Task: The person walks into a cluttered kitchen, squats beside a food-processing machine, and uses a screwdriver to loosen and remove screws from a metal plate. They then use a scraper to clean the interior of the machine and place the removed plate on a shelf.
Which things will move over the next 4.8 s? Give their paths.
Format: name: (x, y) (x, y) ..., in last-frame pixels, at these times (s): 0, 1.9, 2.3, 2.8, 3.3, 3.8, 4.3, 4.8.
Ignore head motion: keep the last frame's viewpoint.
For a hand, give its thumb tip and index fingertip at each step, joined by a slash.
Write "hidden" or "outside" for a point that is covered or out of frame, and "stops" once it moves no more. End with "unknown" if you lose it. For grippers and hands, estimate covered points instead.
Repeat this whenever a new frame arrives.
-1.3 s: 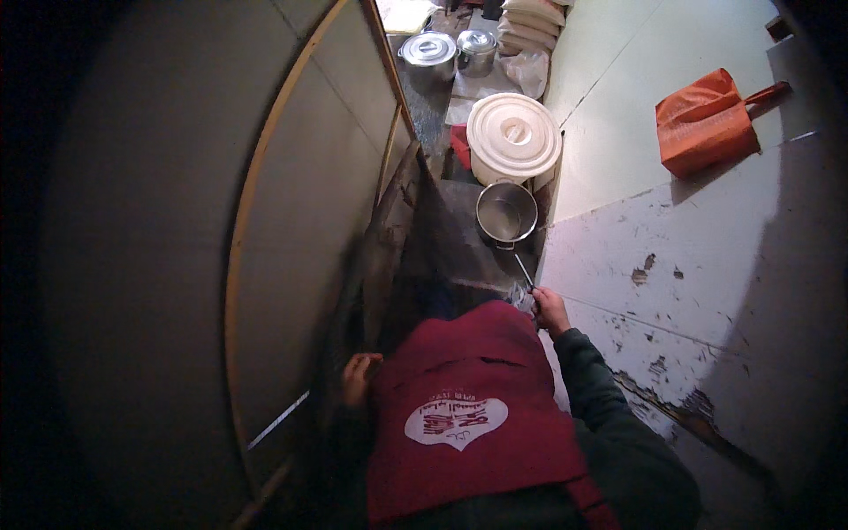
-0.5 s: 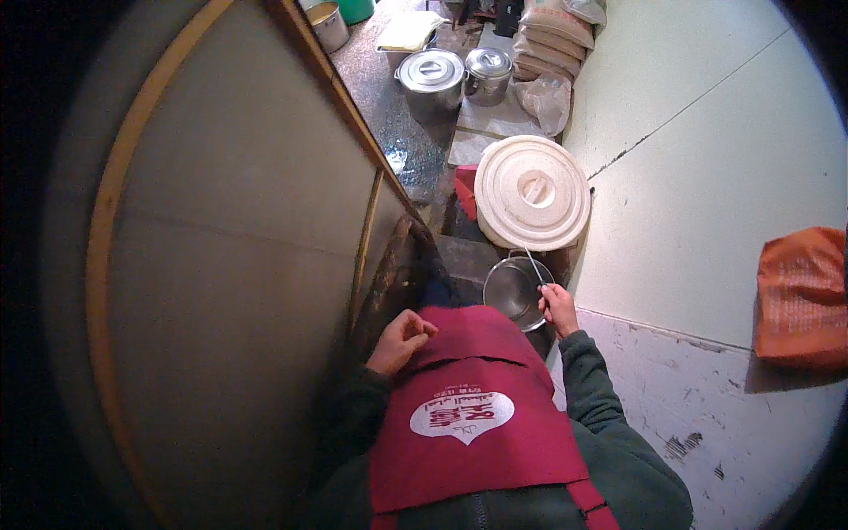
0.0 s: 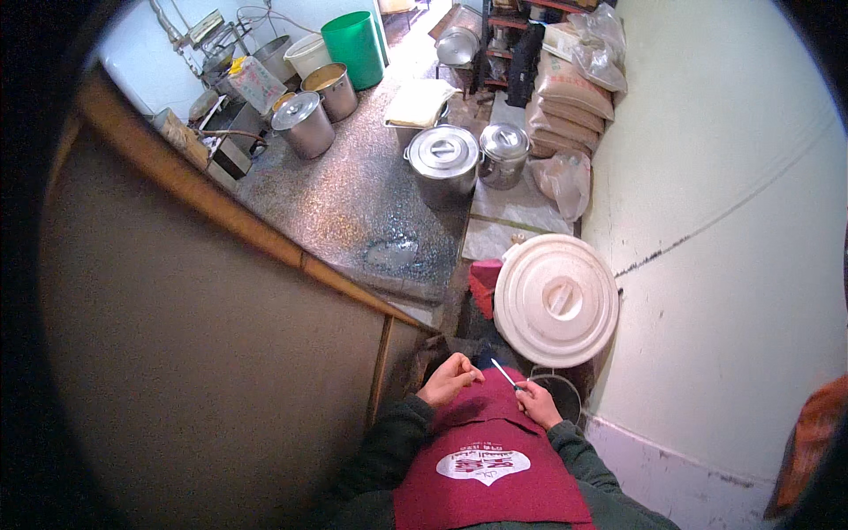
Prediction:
green-handled screwdriver: (511, 382) hidden (389, 77) (395, 61) (410, 3) outside outside outside
left hand: (475, 372)/(469, 370) (353, 180)/(354, 183) (328, 119)/(328, 120) (339, 36)/(339, 36) (384, 13)/(385, 15) outside outside outside
right hand: (517, 392)/(514, 386) (419, 141)/(422, 141) (388, 78)/(389, 79) (395, 59)/(395, 62) (410, 3)/(410, 4) outside outside outside

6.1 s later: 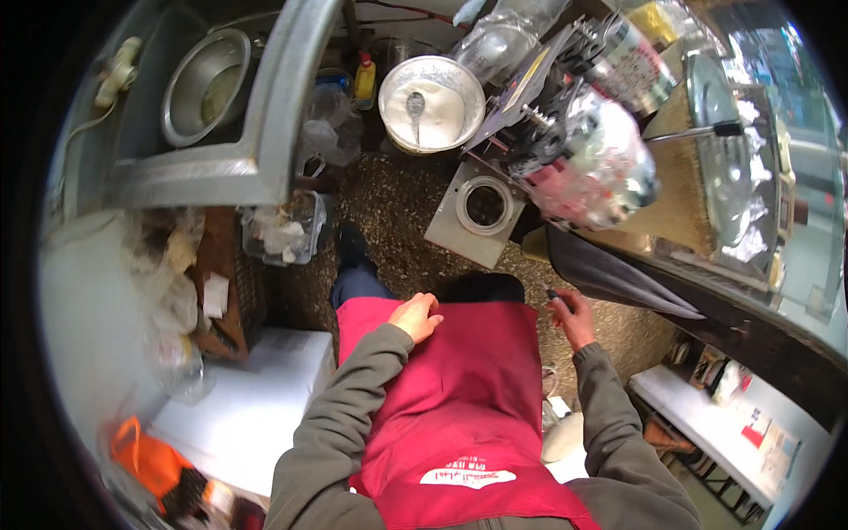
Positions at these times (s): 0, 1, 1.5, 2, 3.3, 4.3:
green-handled screwdriver: (551, 294) (561, 256) (570, 211) (552, 207) (532, 195) (569, 220)
left hand: (440, 315)/(433, 307) (458, 289)/(459, 262) (470, 234)/(475, 231) (436, 195)/(449, 191) (425, 144)/(427, 146) (495, 261)/(498, 248)
right hand: (555, 297)/(554, 290) (563, 270)/(569, 259) (568, 227)/(577, 217) (543, 208)/(540, 211) (523, 197)/(520, 194) (572, 230)/(571, 220)

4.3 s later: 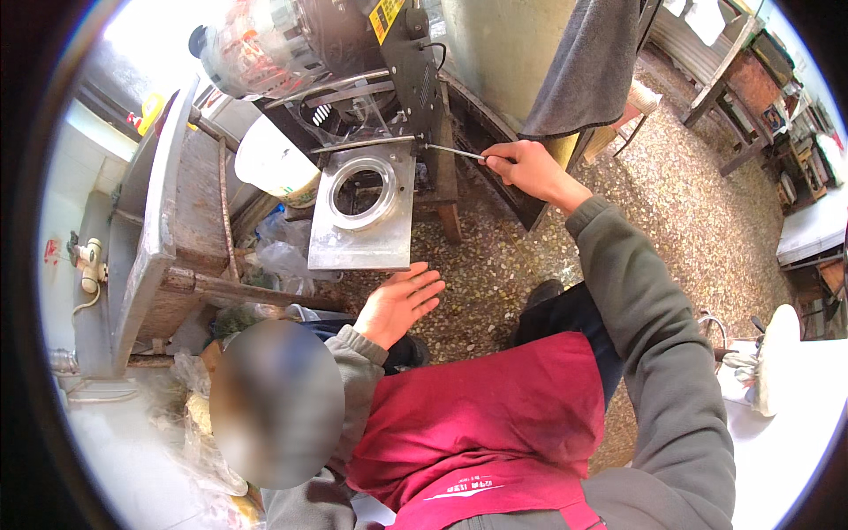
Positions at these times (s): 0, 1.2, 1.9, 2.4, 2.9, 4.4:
green-handled screwdriver: (477, 158) (463, 156) (459, 168) (465, 177) stops
left hand: (413, 278)/(426, 265) (465, 209)/(471, 200) (452, 163)/(462, 160) (452, 167)/(462, 162) (453, 166)/(458, 163) (450, 169)/(455, 167)

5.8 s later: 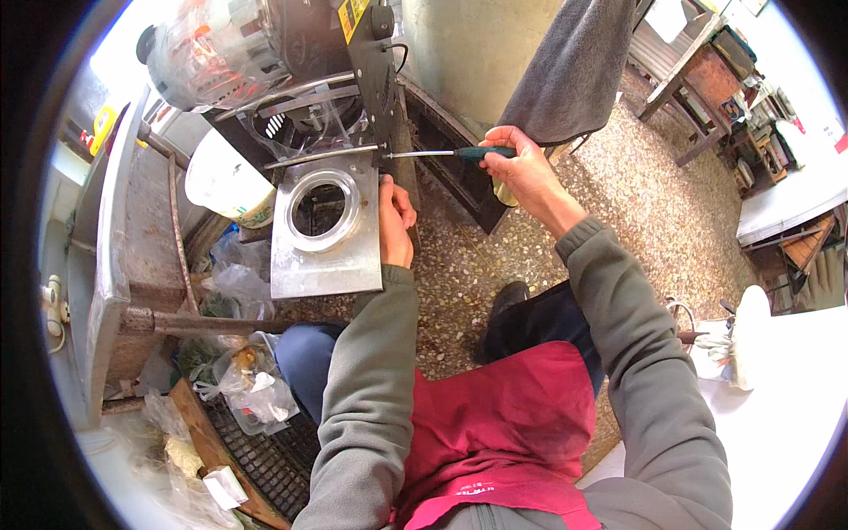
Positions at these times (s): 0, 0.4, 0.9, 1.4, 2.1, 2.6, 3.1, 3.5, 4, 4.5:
green-handled screwdriver: (453, 152) (453, 154) (449, 154) (449, 153) (447, 155) (442, 157) (443, 162) stops
right hand: (485, 148)/(486, 140) (485, 145)/(486, 142) (487, 139)/(484, 143) (485, 144)/(484, 141) (482, 144)/(482, 144) (479, 151)/(479, 143) (477, 154)/(479, 143) (479, 152)/(481, 143) (477, 160)/(479, 147) (476, 164)/(478, 156)

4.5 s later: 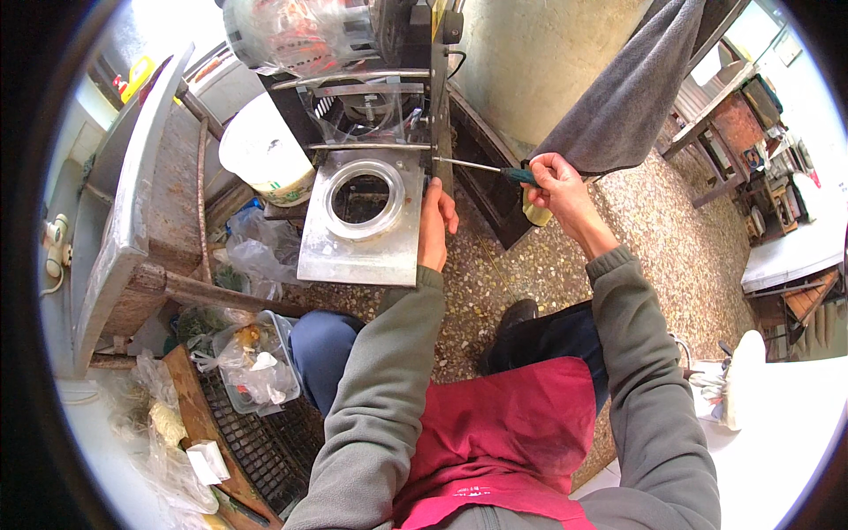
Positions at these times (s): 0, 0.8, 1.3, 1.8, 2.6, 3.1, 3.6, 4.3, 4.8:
green-handled screwdriver: (497, 170) (499, 165) (498, 165) (501, 162) (518, 167) (491, 280) (468, 273) (512, 286) (545, 296)
white plastic tub of powder with a spoon: (266, 148) (266, 148) (266, 148) (266, 148) (266, 148) (266, 148) (266, 148) (266, 148) (313, 205)
left hand: (436, 180)/(444, 209) (441, 182)/(443, 208) (439, 181)/(443, 210) (439, 180)/(444, 212) (439, 192)/(450, 212) (347, 265)/(337, 253) (312, 225)/(326, 216) (354, 272)/(366, 270) (253, 274)/(264, 270)
right hand: (529, 173)/(530, 165) (532, 168)/(532, 162) (531, 166)/(533, 158) (535, 162)/(535, 158) (553, 157)/(556, 146) (448, 227)/(445, 239) (442, 218)/(442, 227) (488, 233)/(478, 238) (529, 230)/(524, 234)

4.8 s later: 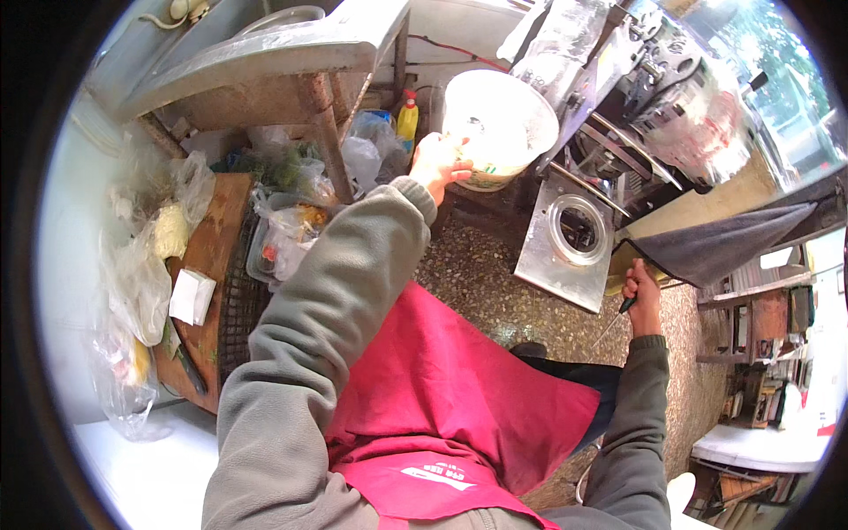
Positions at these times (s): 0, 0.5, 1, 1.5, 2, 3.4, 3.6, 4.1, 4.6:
green-handled screwdriver: (620, 311) (616, 345) (635, 361) (624, 386) (611, 417) (601, 360) (602, 350) (628, 284) hidden
white plastic tub of powder with a spoon: (497, 129) (499, 124) (445, 113) (365, 236) (344, 353) (310, 369) (310, 369) hidden hidden
left hand: (461, 131)/(460, 137) (483, 113)/(480, 121) (409, 112)/(413, 123) (322, 290)/(336, 275) (324, 421)/(331, 414) (361, 392)/(365, 395) (379, 317)/(379, 312) (522, 42)/(529, 44) (553, 52)/(555, 53)
right hand: (639, 259)/(633, 261) (667, 298)/(661, 288) (686, 309)/(682, 299) (682, 331)/(674, 330) (665, 367)/(655, 371) (643, 302)/(635, 310) (645, 294)/(637, 300) (653, 245)/(647, 253) (644, 239)/(641, 246)

